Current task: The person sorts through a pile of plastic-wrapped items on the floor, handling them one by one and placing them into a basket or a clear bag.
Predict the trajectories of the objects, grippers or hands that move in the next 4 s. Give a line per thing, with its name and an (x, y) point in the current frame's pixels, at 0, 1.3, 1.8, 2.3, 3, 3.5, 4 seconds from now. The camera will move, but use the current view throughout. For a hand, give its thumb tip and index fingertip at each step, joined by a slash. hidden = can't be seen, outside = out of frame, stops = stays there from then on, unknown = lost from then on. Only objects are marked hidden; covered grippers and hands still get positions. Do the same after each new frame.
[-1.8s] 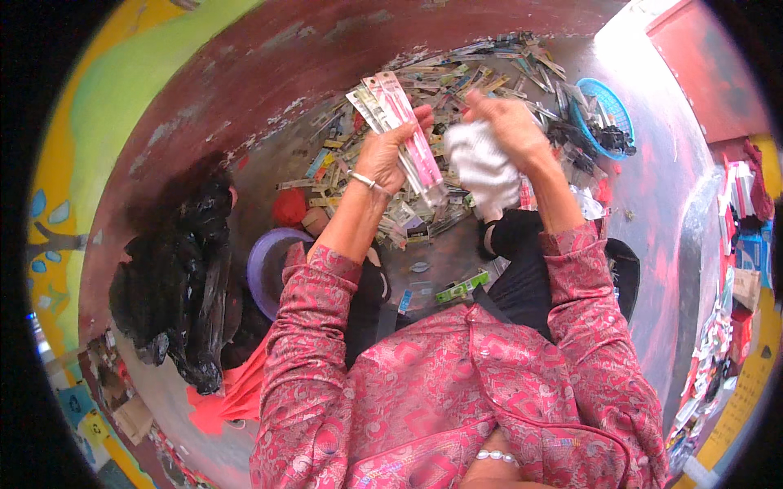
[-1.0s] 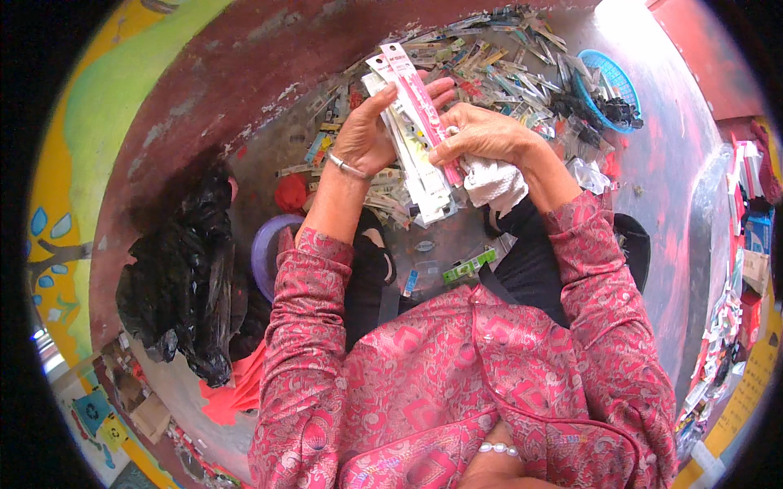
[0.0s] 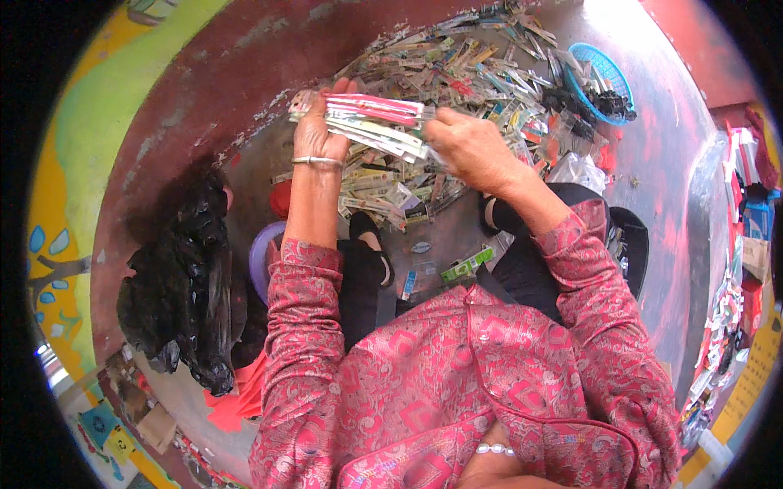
bundle of long plastic-wrapped packets: (365, 122) (398, 129) (432, 95) (410, 111) (400, 130) (349, 113) (389, 113)
white cloth rag: (438, 155) (480, 176) (493, 176) (491, 180) (493, 171) (422, 171) (470, 178)
left hand: (316, 90)/(329, 86) (382, 80)/(401, 81) (390, 87)/(415, 78) (401, 87)/(432, 84) (402, 101)/(416, 87) (330, 78)/(338, 71) (390, 88)/(410, 74)
right hand: (445, 136)/(445, 129) (416, 142)/(425, 152) (431, 141)/(432, 142) (436, 136)/(438, 140) (444, 117)/(444, 137) (425, 143)/(430, 135) (429, 136)/(431, 134)

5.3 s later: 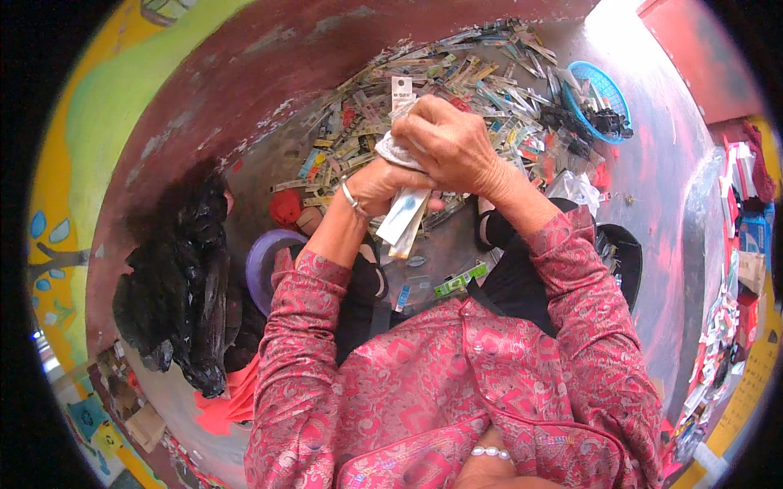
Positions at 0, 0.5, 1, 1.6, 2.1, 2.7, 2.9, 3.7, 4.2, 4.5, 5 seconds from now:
bundle of long plastic-wrapped packets: (407, 205) (401, 202) (384, 122) (401, 151) (365, 113) (375, 135) (384, 139) (394, 140) (361, 132) (386, 116) (406, 131)
white cloth rag: (395, 150) (405, 167) (452, 204) (481, 205) (380, 143) (459, 190) (451, 207) (462, 205) (435, 188) (440, 202) (462, 198)
left hand: (433, 182)/(447, 153) (426, 159)/(438, 144) (400, 118)/(405, 97) (405, 119)/(427, 119) (389, 110)/(407, 108) (377, 104)/(400, 103) (379, 102)/(410, 98) (404, 120)/(413, 110) (366, 109)/(376, 99) (400, 112)/(407, 101) (399, 130)/(420, 106)
right hand: (411, 136)/(411, 122) (412, 134)/(408, 120) (407, 164)/(425, 168) (430, 177)/(446, 177) (394, 138)/(396, 129) (424, 159)/(441, 163) (412, 178)/(423, 189) (426, 156)/(440, 165) (432, 151)/(440, 146) (402, 176)/(420, 164) (428, 168)/(422, 171)

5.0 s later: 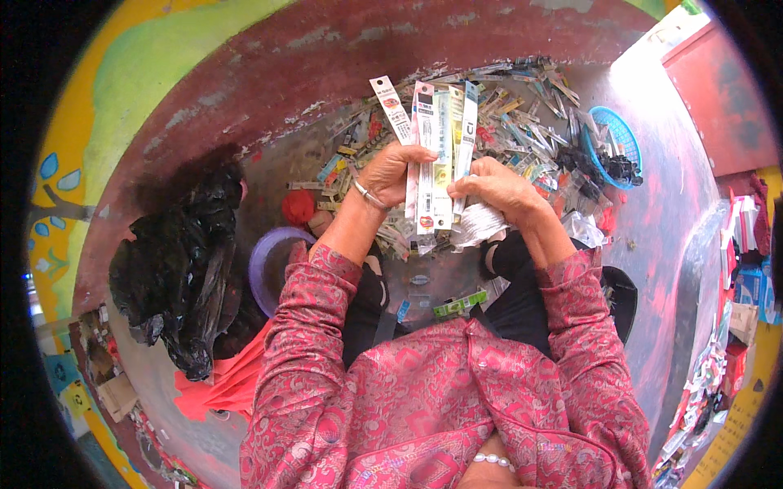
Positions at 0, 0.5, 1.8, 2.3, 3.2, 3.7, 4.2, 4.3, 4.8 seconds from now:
bundle of long plastic-wrapped packets: (437, 153) (436, 154) (408, 153) (421, 143) (430, 156) (437, 163) (434, 162) (429, 156) (433, 153)
white cloth rag: (480, 224) (474, 232) hidden (464, 217) (475, 201) (490, 156) (516, 131) (482, 195) (487, 208)
left hand: (433, 151)/(453, 132) (450, 151)/(459, 138) (414, 140)/(421, 138) (434, 140)/(440, 136) (441, 140)/(463, 134) (452, 159)/(451, 150) (445, 157)/(445, 149) (439, 148)/(439, 142) (415, 124)/(452, 124)
right hand: (453, 191)/(445, 193) (451, 201)/(443, 204) (443, 201)/(441, 193) (433, 183)/(461, 169) (447, 172)/(440, 186) (486, 128)/(489, 138) (519, 108)/(522, 116) (472, 145)/(481, 155) (453, 180)/(448, 189)

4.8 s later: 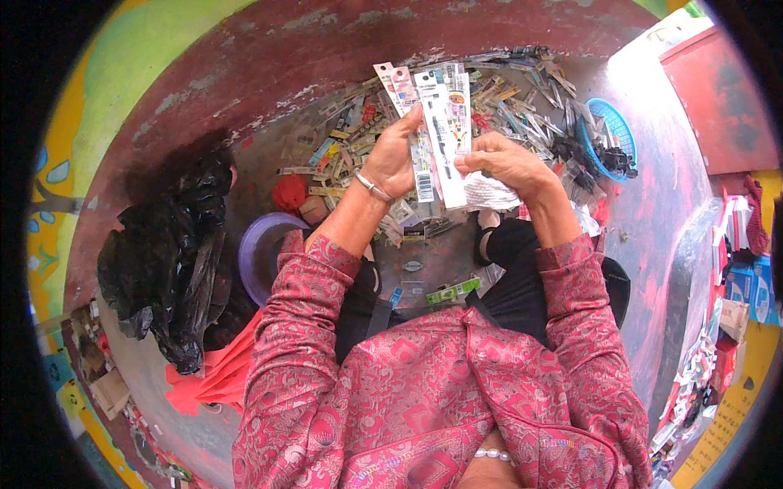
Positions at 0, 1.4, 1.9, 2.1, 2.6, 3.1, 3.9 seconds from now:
bundle of long plastic-wrapped packets: (437, 134) (428, 148) (391, 122) (397, 118) (401, 118) (422, 116) (404, 109)
white cloth rag: (491, 192) (499, 146) (451, 210) (489, 162) (454, 183) (490, 165) (508, 157)
left hand: (419, 104)/(456, 106) (441, 129)/(446, 130) (395, 92)/(407, 93) (392, 90)/(404, 92) (395, 81)/(400, 94) (430, 93)/(430, 91) (408, 106)/(420, 84)
right hand: (457, 162)/(451, 172) (506, 95)/(505, 114) (455, 178)/(460, 176) (478, 136)/(489, 144) (453, 160)/(451, 145) (492, 127)/(474, 136) (515, 118)/(500, 121)

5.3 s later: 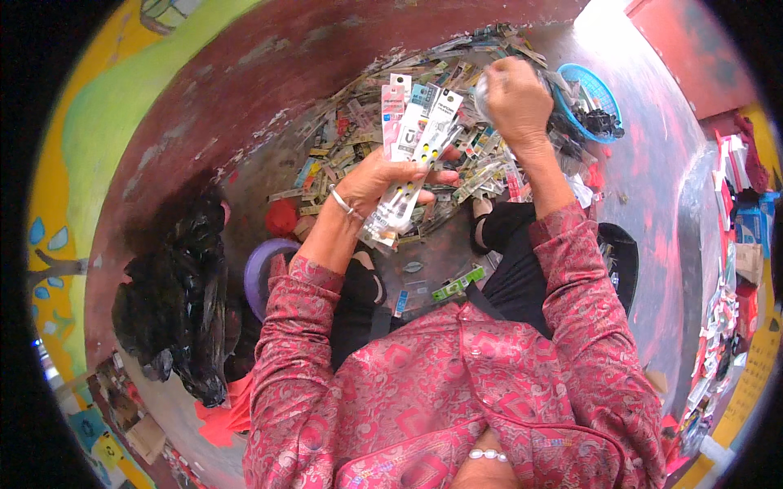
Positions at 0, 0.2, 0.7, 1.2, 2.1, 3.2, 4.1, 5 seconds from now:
bundle of long plastic-wrapped packets: (411, 153) (406, 205) (373, 124) (399, 155) (373, 129) (408, 150) (404, 147) (386, 131)
white cloth rag: (482, 98) (399, 164) (438, 166) (476, 194) (399, 208) (462, 139) (461, 153) (431, 179)
left hand: (430, 171)/(444, 143) (435, 178)/(442, 153) (387, 119)/(393, 106) (389, 119)/(421, 114) (370, 109)/(392, 119) (427, 155)/(437, 143) (426, 148)/(424, 142) (389, 118)/(403, 119)
right hand: (488, 71)/(494, 71) (415, 130)/(425, 123) (418, 126)/(435, 143) (424, 172)/(416, 176) (389, 174)/(397, 169) (439, 105)/(443, 105) (452, 124)/(437, 108) (409, 147)/(412, 163)

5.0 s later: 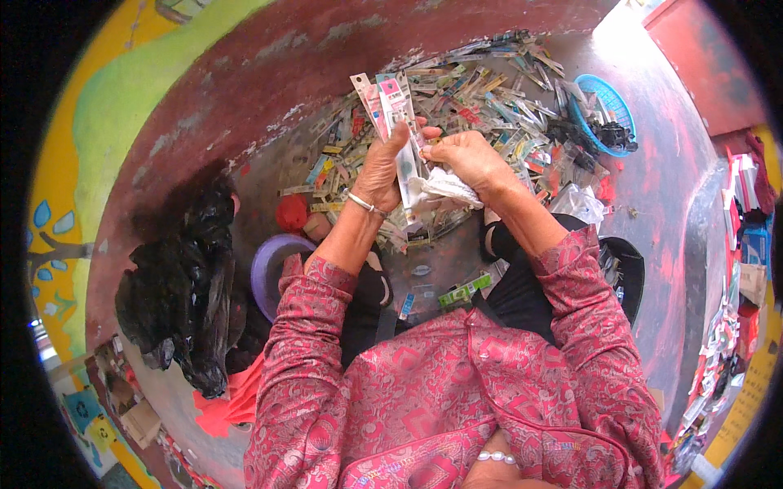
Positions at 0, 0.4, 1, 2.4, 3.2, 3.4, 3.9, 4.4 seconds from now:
bundle of long plastic-wrapped packets: (401, 137) (365, 138) (367, 129) (400, 126) (420, 214) (452, 181) (431, 176) (454, 185)
white cloth rag: (445, 187) (471, 197) (473, 168) (450, 219) (413, 145) (468, 102) (486, 162) (516, 156)
left hand: (406, 125)/(419, 125) (371, 115)/(380, 113) (361, 105)/(380, 96) (384, 105)/(431, 105) (452, 172)/(461, 165) (459, 208)/(473, 192) (429, 190)/(466, 188) (450, 207)/(471, 189)
right hand: (425, 154)/(426, 170) (454, 155)/(458, 169) (457, 128)/(454, 151) (423, 174)/(420, 187) (438, 133)/(438, 122) (487, 86)/(486, 78) (463, 108)/(446, 116) (483, 120)/(475, 117)

